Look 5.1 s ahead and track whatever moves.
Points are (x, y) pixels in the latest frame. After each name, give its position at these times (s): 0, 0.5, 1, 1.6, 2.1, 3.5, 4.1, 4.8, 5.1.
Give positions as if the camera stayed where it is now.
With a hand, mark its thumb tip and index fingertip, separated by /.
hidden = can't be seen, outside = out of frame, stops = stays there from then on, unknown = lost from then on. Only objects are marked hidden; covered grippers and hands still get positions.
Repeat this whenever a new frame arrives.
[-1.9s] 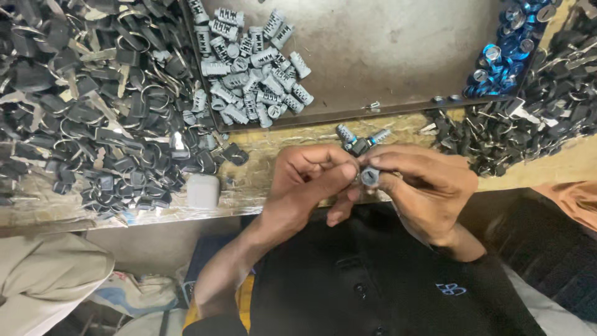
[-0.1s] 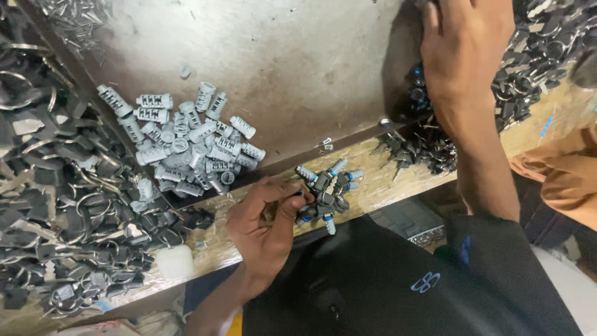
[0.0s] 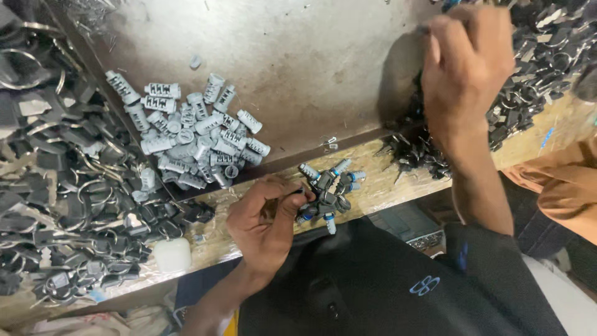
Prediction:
grey lock cylinder: (304, 192) (294, 190) (312, 205) (284, 204) (324, 231) (307, 230) hidden hidden hidden
blue metal cap: hidden (367, 86) (354, 87) (335, 88) (329, 230) (317, 229) (318, 221) hidden hidden
bunch of keys with blue-capped lock cylinders: (328, 191) (328, 191) (328, 191) (328, 191) (328, 191) (339, 241) (325, 233) (313, 187) (297, 184)
left hand: (299, 195)/(296, 193) (291, 191)/(289, 187) (308, 205)/(310, 202) (278, 206)/(278, 203) (327, 234)/(321, 234) (321, 238)/(318, 222) (324, 217)/(318, 204) (310, 194)/(315, 176) (286, 209)/(282, 167)
right hand: (432, 48)/(429, 35) (380, 94)/(382, 76) (355, 103)/(366, 115) (346, 96)/(345, 83) (333, 233)/(331, 225) (362, 230)/(355, 220) (339, 224)/(324, 208) (374, 164)/(370, 159) (321, 186)/(320, 154)

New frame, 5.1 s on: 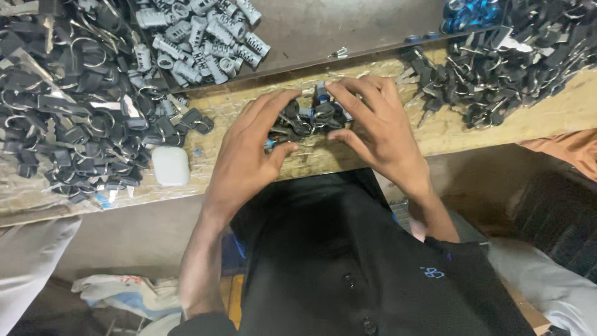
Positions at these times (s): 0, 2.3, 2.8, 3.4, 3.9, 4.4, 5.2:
bunch of keys with blue-capped lock cylinders: (309, 118) (327, 102) stops
left hand: (297, 149)/(294, 96) (324, 119)/(326, 118) (323, 102)/(328, 101) (330, 104)/(344, 93) (324, 134)/(327, 129) (301, 105)/(302, 104) (336, 139)/(334, 136)

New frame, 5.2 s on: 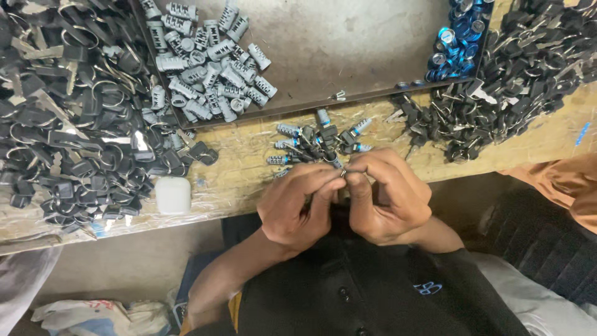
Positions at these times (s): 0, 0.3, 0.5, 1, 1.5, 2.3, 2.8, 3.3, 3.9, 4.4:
grey lock cylinder: (258, 57) (258, 57) (258, 57) (258, 57) (258, 57) (258, 57) (258, 57) (332, 137) (349, 176) (343, 171)
left hand: (335, 174)/(333, 171) (323, 166)/(325, 165) (320, 152)/(324, 156) (306, 137)/(314, 144) (316, 159)/(326, 156) (316, 166)/(321, 163) (300, 155)/(304, 156) (308, 146)/(324, 150) (330, 169)/(335, 179) (333, 171)/(329, 168)
right hand: (351, 168)/(356, 163) (340, 168)/(347, 161) (342, 146)/(347, 134) outside (334, 160)/(343, 158) (340, 171)/(340, 159) (298, 88)/(297, 71) (346, 130)/(344, 108) (355, 175)/(348, 158) (358, 175)/(343, 160)

